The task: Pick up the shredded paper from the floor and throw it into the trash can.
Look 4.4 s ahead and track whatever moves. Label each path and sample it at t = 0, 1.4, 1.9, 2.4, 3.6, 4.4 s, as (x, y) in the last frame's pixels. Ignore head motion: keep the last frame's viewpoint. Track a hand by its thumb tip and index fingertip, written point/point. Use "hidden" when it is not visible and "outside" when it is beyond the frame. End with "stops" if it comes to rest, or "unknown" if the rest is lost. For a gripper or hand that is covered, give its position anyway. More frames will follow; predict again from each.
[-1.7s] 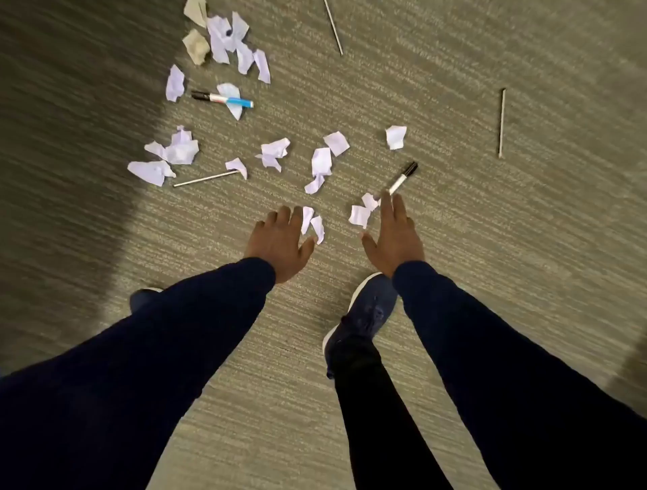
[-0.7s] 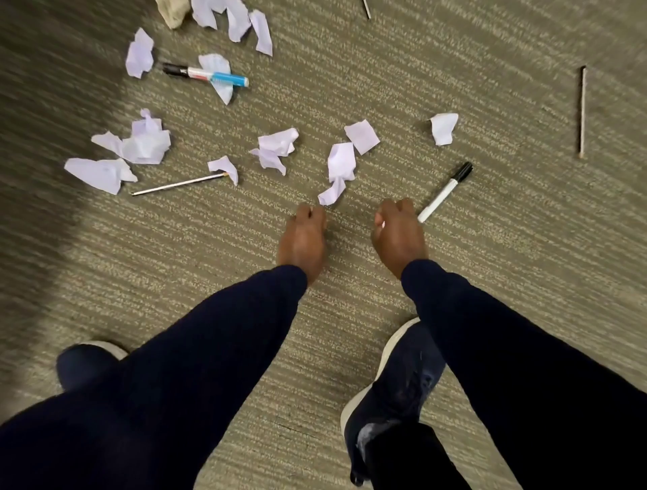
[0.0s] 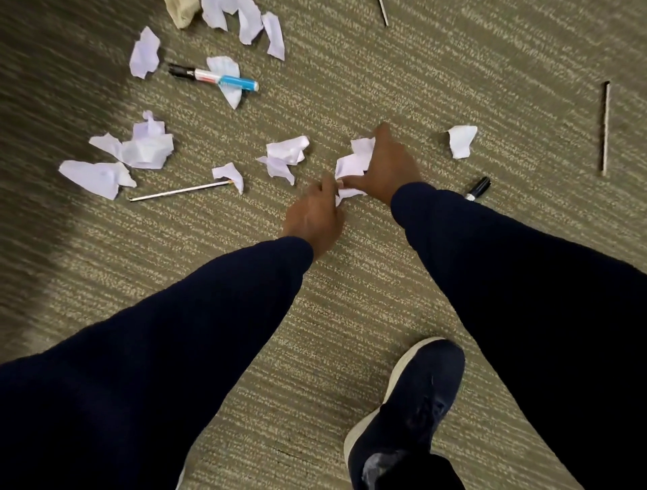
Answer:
bunch of white paper scraps: (354, 165) outside outside outside hidden hidden
left hand: (340, 200)/(332, 182) outside outside outside outside (458, 131)/(412, 107)
right hand: (337, 181)/(373, 142) outside outside outside outside (550, 160)/(562, 127)

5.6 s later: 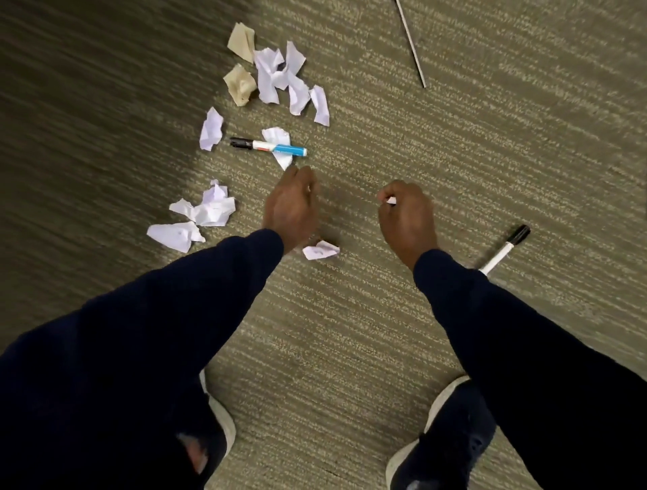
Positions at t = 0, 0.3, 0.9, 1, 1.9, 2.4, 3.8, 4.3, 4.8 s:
bunch of white paper scraps: (207, 209) (207, 209) (207, 209) (207, 209) (210, 199) (125, 260) outside outside hidden
small white paper scraps: (391, 200) (364, 206) (314, 217) (295, 209) (305, 215) (258, 266) outside hidden hidden
left hand: (307, 189)/(311, 189) (200, 205)/(176, 204) (182, 238)/(178, 235) (166, 236)/(172, 230) (206, 203)/(210, 199) (124, 253)/(124, 254) outside outside outside
right hand: (393, 204)/(381, 203) (298, 235)/(315, 212) (315, 223)/(310, 221) (295, 211)/(289, 210) (301, 205)/(295, 208) (251, 228)/(245, 243) outside outside outside

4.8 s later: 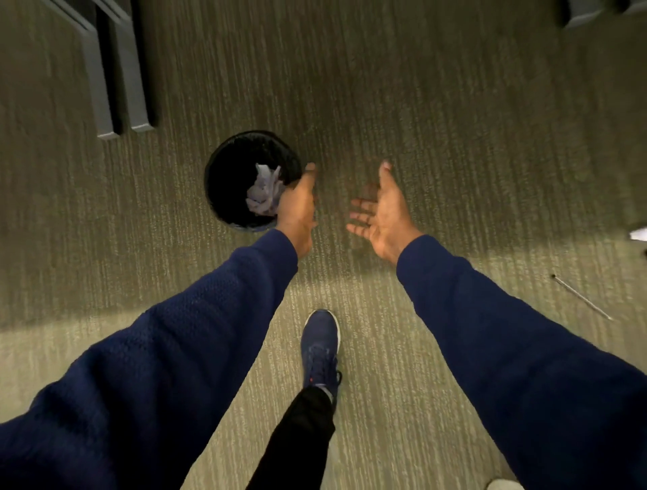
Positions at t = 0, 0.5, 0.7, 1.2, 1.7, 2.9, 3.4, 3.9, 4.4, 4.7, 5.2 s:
white paper scraps: (638, 234) (638, 234) (638, 234) (638, 234) (638, 234) hidden outside outside outside (637, 282) (299, 196)
bunch of white paper scraps: outside outside outside outside outside outside outside outside outside outside (371, 173)
left hand: (315, 167)/(318, 180) outside/(633, 279) outside outside outside outside outside outside outside outside (299, 188)/(303, 182)
right hand: (381, 163)/(365, 185) outside outside outside outside outside outside outside outside outside (360, 178)/(364, 166)

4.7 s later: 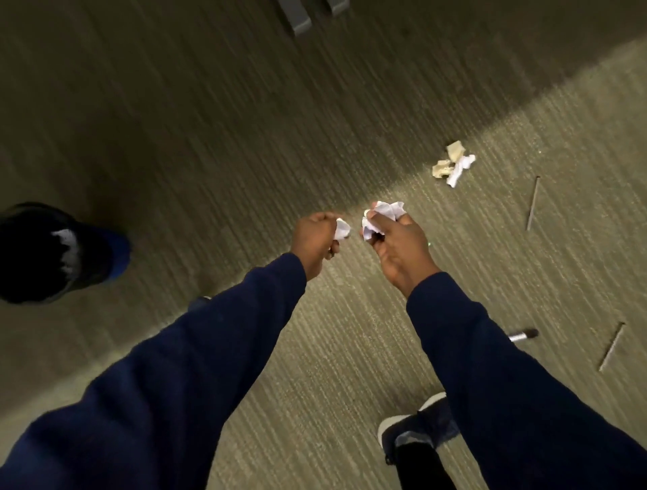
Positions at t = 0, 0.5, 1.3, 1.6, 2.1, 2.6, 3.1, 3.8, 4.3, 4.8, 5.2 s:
white paper scraps: (341, 229) (53, 256) hidden hidden hidden hidden hidden hidden hidden hidden hidden
bunch of white paper scraps: (381, 217) (97, 217) (16, 244) hidden hidden hidden hidden hidden hidden hidden hidden
beige paper scraps: (449, 160) (449, 160) (449, 160) (449, 160) (449, 160) (449, 160) (449, 160) (453, 152) (454, 155) (406, 167) (432, 187)
long crumpled white paper scrap: (460, 170) (460, 170) (460, 170) (460, 170) (460, 170) (460, 170) (460, 170) (452, 177) (454, 176) (429, 190) (459, 218)
left hand: (337, 231)/(345, 225) (50, 250)/(44, 245) outside/(4, 237) (44, 207)/(66, 211) (273, 175)/(278, 185) (495, 184)/(489, 195) (446, 186)/(441, 172) (433, 163)/(434, 166) (449, 155)/(451, 153) (409, 170)/(407, 170) (443, 194)/(436, 191)
right hand: (366, 217)/(372, 213) (89, 224)/(83, 214) (41, 239)/(28, 242) (106, 222)/(101, 221) (298, 200)/(303, 193) (517, 224)/(509, 215) (461, 199)/(474, 191) (463, 179)/(462, 178) (461, 180)/(461, 181) (444, 184)/(446, 186) (467, 226)/(466, 225)

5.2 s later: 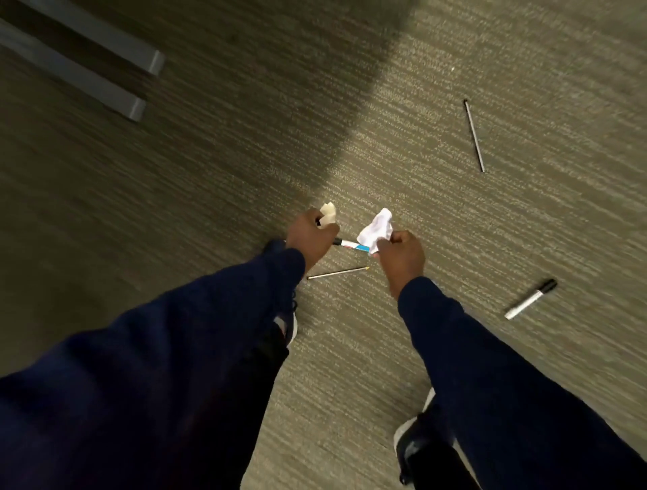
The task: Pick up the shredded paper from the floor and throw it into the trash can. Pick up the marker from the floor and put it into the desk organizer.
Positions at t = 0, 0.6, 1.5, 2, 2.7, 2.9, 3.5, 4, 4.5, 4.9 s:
blue and white marker: (351, 245) (351, 245) (351, 245) (351, 245) (351, 245) (351, 245) (351, 245) (351, 245) (355, 247) (379, 246)
white marker with black cap: (531, 300) (531, 300) (531, 300) (531, 300) (531, 300) (531, 300) (531, 300) (531, 300) (533, 292) (472, 282)
beige paper scraps: (328, 213) (341, 305) outside (29, 479) (61, 460) (61, 460) hidden hidden hidden hidden
long crumpled white paper scrap: (376, 229) (413, 274) (22, 467) (37, 447) (53, 441) (53, 441) hidden hidden hidden hidden
left hand: (333, 226)/(328, 221) (361, 345)/(359, 342) outside outside (18, 481)/(60, 463) (100, 443)/(128, 440) (433, 344)/(420, 357) (387, 283)/(378, 269) (345, 251)/(345, 239) (372, 253)/(368, 251)
right hand: (381, 244)/(380, 241) (426, 328)/(423, 308) outside outside (65, 459)/(75, 444) (145, 428)/(156, 412) (519, 373)/(516, 360) (516, 333)/(527, 327) (514, 301)/(531, 294) (466, 290)/(479, 280)

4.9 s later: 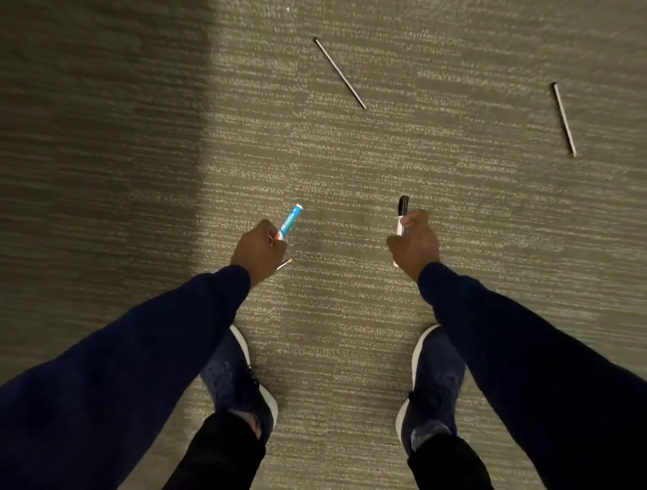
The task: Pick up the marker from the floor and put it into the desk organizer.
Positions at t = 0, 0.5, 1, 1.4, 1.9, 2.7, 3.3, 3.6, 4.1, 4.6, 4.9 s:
white marker with black cap: (400, 227) (382, 200) (314, 194) hidden hidden hidden hidden hidden hidden hidden hidden
right hand: (394, 237)/(403, 221) (392, 203)/(379, 207) unknown

